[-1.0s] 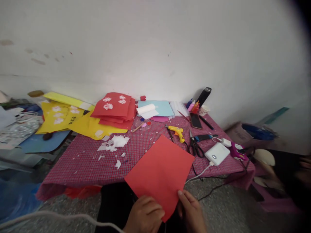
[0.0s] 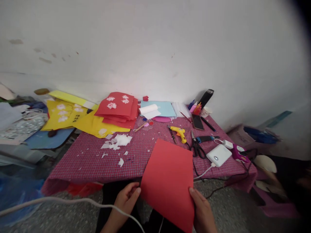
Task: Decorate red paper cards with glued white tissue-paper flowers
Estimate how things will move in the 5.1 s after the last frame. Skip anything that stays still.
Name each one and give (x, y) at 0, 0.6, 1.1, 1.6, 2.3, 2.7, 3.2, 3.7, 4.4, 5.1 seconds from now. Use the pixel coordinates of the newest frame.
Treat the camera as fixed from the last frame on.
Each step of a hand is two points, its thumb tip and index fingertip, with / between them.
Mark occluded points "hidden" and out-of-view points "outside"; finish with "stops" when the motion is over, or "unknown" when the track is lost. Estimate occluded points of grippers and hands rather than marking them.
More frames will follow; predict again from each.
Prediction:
red paper sheet: (169, 179) (167, 180) (165, 178) (158, 171) (155, 164) (154, 163) (154, 159) (155, 158) stops
left hand: (140, 188)/(140, 184) (143, 189)/(138, 200) (142, 190)/(137, 202) (136, 182)/(133, 194) (135, 177)/(134, 187) (135, 180)/(135, 189) (134, 174)/(136, 183) (135, 176)/(137, 177) (132, 172)/(131, 167) (150, 163)/(149, 149)
right hand: (189, 189)/(185, 194) (186, 191)/(182, 193) (183, 188)/(181, 191) (175, 171)/(176, 164) (177, 172)/(175, 167) (177, 172)/(176, 167) (177, 167)/(176, 164) (177, 167)/(176, 164) (175, 165)/(174, 163) (175, 163)/(174, 162)

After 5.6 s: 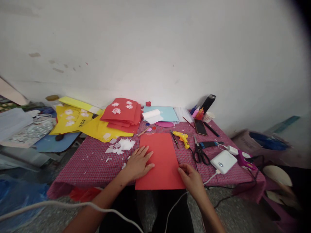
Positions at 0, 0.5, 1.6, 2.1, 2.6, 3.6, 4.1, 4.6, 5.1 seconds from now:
black pen: (175, 140) (175, 140) (175, 140) (173, 136) (172, 137) (178, 169) (170, 174) (169, 177) (195, 167)
left hand: (153, 165)/(153, 153) (149, 168)/(151, 157) (146, 175)/(148, 168) (147, 175)/(148, 168) (146, 175)/(148, 168) (145, 172)/(149, 168) (159, 181)/(160, 176) (157, 186)/(156, 191) (146, 180)/(147, 181)
right hand: (180, 168)/(178, 167) (185, 163)/(183, 162) (182, 138)/(183, 137) (176, 141)/(176, 142) (176, 142)/(175, 142) (178, 172)/(178, 165) (177, 170)/(172, 170) (171, 174)/(168, 177) (197, 163)/(195, 167)

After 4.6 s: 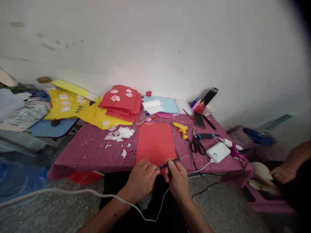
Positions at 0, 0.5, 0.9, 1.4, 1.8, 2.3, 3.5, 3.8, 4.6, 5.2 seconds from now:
black pen: (169, 163) (194, 155) (186, 155) (162, 133) (161, 132) (169, 133) (154, 129) (154, 129) (164, 138) (167, 153)
left hand: (156, 171)/(155, 175) (146, 165)/(146, 166) (142, 156)/(143, 155) stops
right hand: (170, 161)/(166, 163) (195, 152)/(193, 156) (187, 153)/(185, 153) (161, 135)/(159, 133) (160, 135)/(157, 132) (168, 133)/(166, 131) (153, 131)/(150, 130) (153, 130)/(150, 129) (164, 139)/(162, 140) (168, 153)/(165, 155)

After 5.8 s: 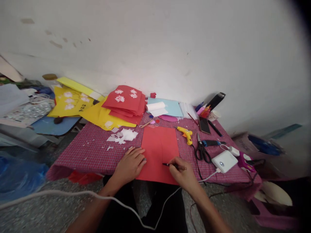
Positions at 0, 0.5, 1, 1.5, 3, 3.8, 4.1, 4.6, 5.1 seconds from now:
black pen: (172, 165) (171, 148) (163, 138) (164, 138) (170, 153) (169, 134) (174, 137) (173, 136) (169, 136)
right hand: (172, 166)/(169, 168) (170, 149)/(168, 148) (162, 139)/(159, 138) (163, 139)/(160, 139) (169, 153)/(167, 154) (169, 135)/(166, 135) (172, 139)/(170, 137) (172, 137)/(170, 136) (169, 137)/(166, 136)

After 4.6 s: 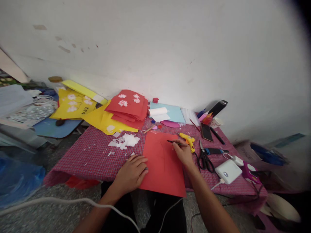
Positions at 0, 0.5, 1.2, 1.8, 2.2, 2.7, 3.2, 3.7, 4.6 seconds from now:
black pen: (175, 142) (171, 143) (169, 143) (171, 143) (174, 145) (176, 143) (173, 143) (170, 145) (169, 146)
right hand: (174, 144)/(172, 143) (172, 144)/(169, 143) (168, 144)/(165, 143) (170, 144)/(167, 143) (172, 146)/(169, 144) (174, 144)/(172, 142) (171, 144)/(168, 141) (169, 146)/(165, 144) (168, 147)/(164, 145)

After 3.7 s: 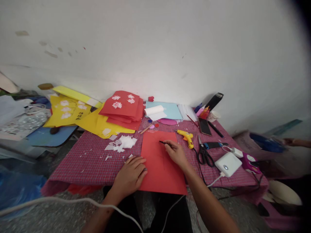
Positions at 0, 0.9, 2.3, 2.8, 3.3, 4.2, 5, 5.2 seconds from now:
black pen: (167, 144) (167, 145) (172, 155) (178, 152) (188, 167) (179, 191) (180, 202) (181, 194)
left hand: (145, 172)/(146, 170) (145, 172)/(147, 170) (145, 172)/(146, 170) (145, 172)/(146, 170) (145, 172)/(146, 171) (158, 185)/(161, 182) (164, 204)/(167, 207) (165, 196)/(167, 197)
right hand: (166, 145)/(162, 143) (166, 146)/(162, 144) (172, 156)/(169, 155) (176, 153)/(174, 151) (188, 168)/(187, 164) (184, 193)/(181, 189) (181, 200)/(177, 201) (188, 194)/(184, 192)

